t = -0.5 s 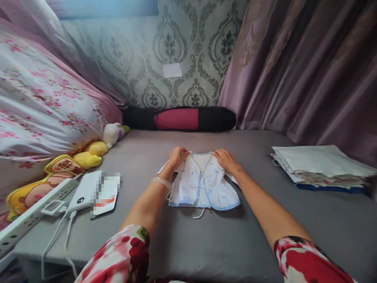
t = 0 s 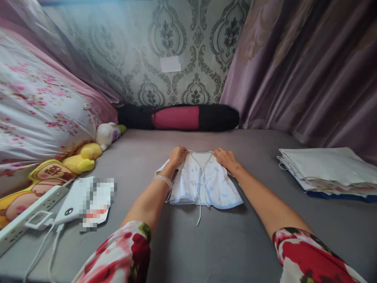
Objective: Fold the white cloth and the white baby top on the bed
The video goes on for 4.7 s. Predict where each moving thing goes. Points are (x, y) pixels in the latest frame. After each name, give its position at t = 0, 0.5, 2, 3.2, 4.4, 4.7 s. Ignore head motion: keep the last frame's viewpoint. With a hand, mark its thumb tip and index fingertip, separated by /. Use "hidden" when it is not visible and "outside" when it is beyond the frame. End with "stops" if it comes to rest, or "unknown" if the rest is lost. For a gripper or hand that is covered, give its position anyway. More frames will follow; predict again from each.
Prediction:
left hand: (189, 152)/(187, 152) (180, 150)/(176, 157) (161, 161)/(164, 155) (173, 192)/(174, 187) (195, 195)/(194, 192) (191, 192)/(193, 191)
right hand: (213, 153)/(214, 155) (228, 150)/(227, 162) (253, 165)/(253, 162) (235, 192)/(231, 190) (220, 195)/(215, 195) (221, 181)/(216, 181)

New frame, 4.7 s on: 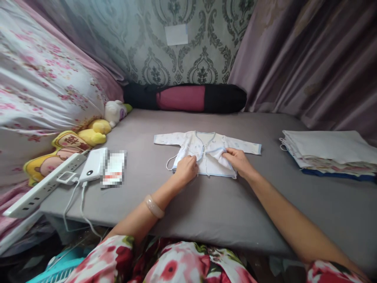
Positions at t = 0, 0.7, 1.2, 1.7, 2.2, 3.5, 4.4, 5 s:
left hand: (194, 164)/(196, 164) (210, 169)/(207, 168) (195, 160)/(199, 159) (201, 166)/(199, 159) (202, 169)/(199, 155) (201, 163)/(204, 163) (196, 159)/(196, 157) (180, 163)/(180, 157)
right hand: (222, 155)/(218, 156) (217, 156)/(212, 151) (209, 159)/(209, 165) (202, 144)/(205, 145) (204, 139)/(204, 140) (209, 140)/(206, 140) (230, 169)/(233, 163) (234, 171)/(230, 166)

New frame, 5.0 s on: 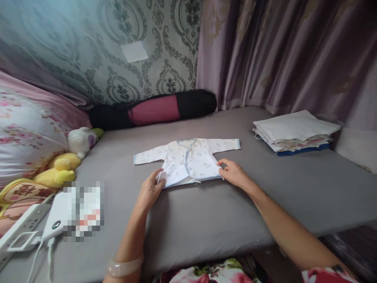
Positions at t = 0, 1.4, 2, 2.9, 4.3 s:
left hand: (165, 179)/(165, 172) (202, 169)/(195, 159) (203, 168)/(193, 157) (194, 164)/(185, 156) (196, 168)/(194, 159)
right hand: (220, 172)/(215, 167) (194, 140)/(195, 141) (191, 140)/(192, 137) (175, 140)/(175, 141) (197, 163)/(197, 153)

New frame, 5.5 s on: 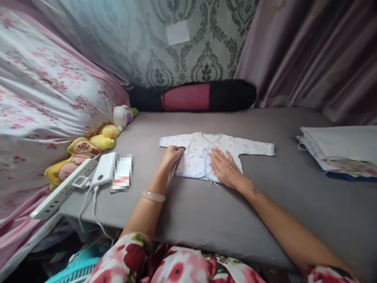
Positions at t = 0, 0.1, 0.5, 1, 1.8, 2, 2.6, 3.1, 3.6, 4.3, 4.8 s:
left hand: (183, 150)/(183, 155) (186, 148)/(184, 154) (185, 148)/(184, 148) (201, 150)/(203, 145) (233, 150)/(237, 147) (235, 150)/(235, 143) (238, 150)/(234, 142) (239, 152)/(235, 141) (239, 152)/(234, 142) (204, 151)/(205, 143) (202, 152)/(204, 145)
right hand: (212, 165)/(207, 156) (203, 174)/(196, 165) (197, 184)/(191, 174) (212, 161)/(205, 155) (259, 150)/(259, 145) (262, 150)/(263, 147) (264, 149)/(266, 146) (270, 141)/(273, 134) (245, 132)/(245, 125) (225, 138)/(225, 131) (209, 145)/(211, 136)

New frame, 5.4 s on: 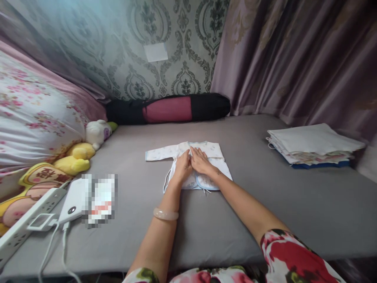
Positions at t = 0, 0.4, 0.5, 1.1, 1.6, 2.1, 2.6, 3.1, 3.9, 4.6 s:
left hand: (189, 161)/(191, 149) (194, 163)/(195, 154) (194, 163)/(196, 154) (196, 163)/(197, 156) (194, 160)/(195, 154) (171, 150)/(173, 148) (159, 152)/(160, 149) (154, 154)/(153, 152) (149, 156)/(148, 156) (166, 138)/(162, 141)
right hand: (192, 157)/(190, 148) (196, 158)/(195, 150) (197, 157)/(196, 149) (204, 154)/(206, 146) (209, 149)/(215, 143) (195, 149)/(202, 143) (192, 150)/(194, 143) (178, 155)/(180, 147) (177, 154)/(179, 147) (175, 155)/(176, 147)

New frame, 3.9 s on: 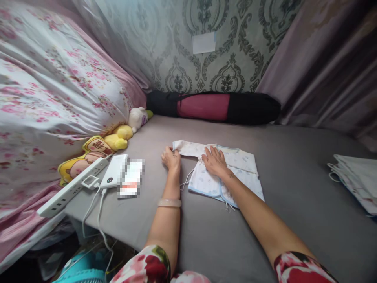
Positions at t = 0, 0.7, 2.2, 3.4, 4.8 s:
left hand: (176, 150)/(174, 150) (197, 138)/(192, 140) (219, 161)/(224, 157) (220, 164)/(220, 154) (222, 159)/(218, 152)
right hand: (204, 156)/(206, 148) (201, 155)/(203, 147) (232, 154)/(231, 156) (222, 161)/(222, 153) (234, 161)/(237, 153)

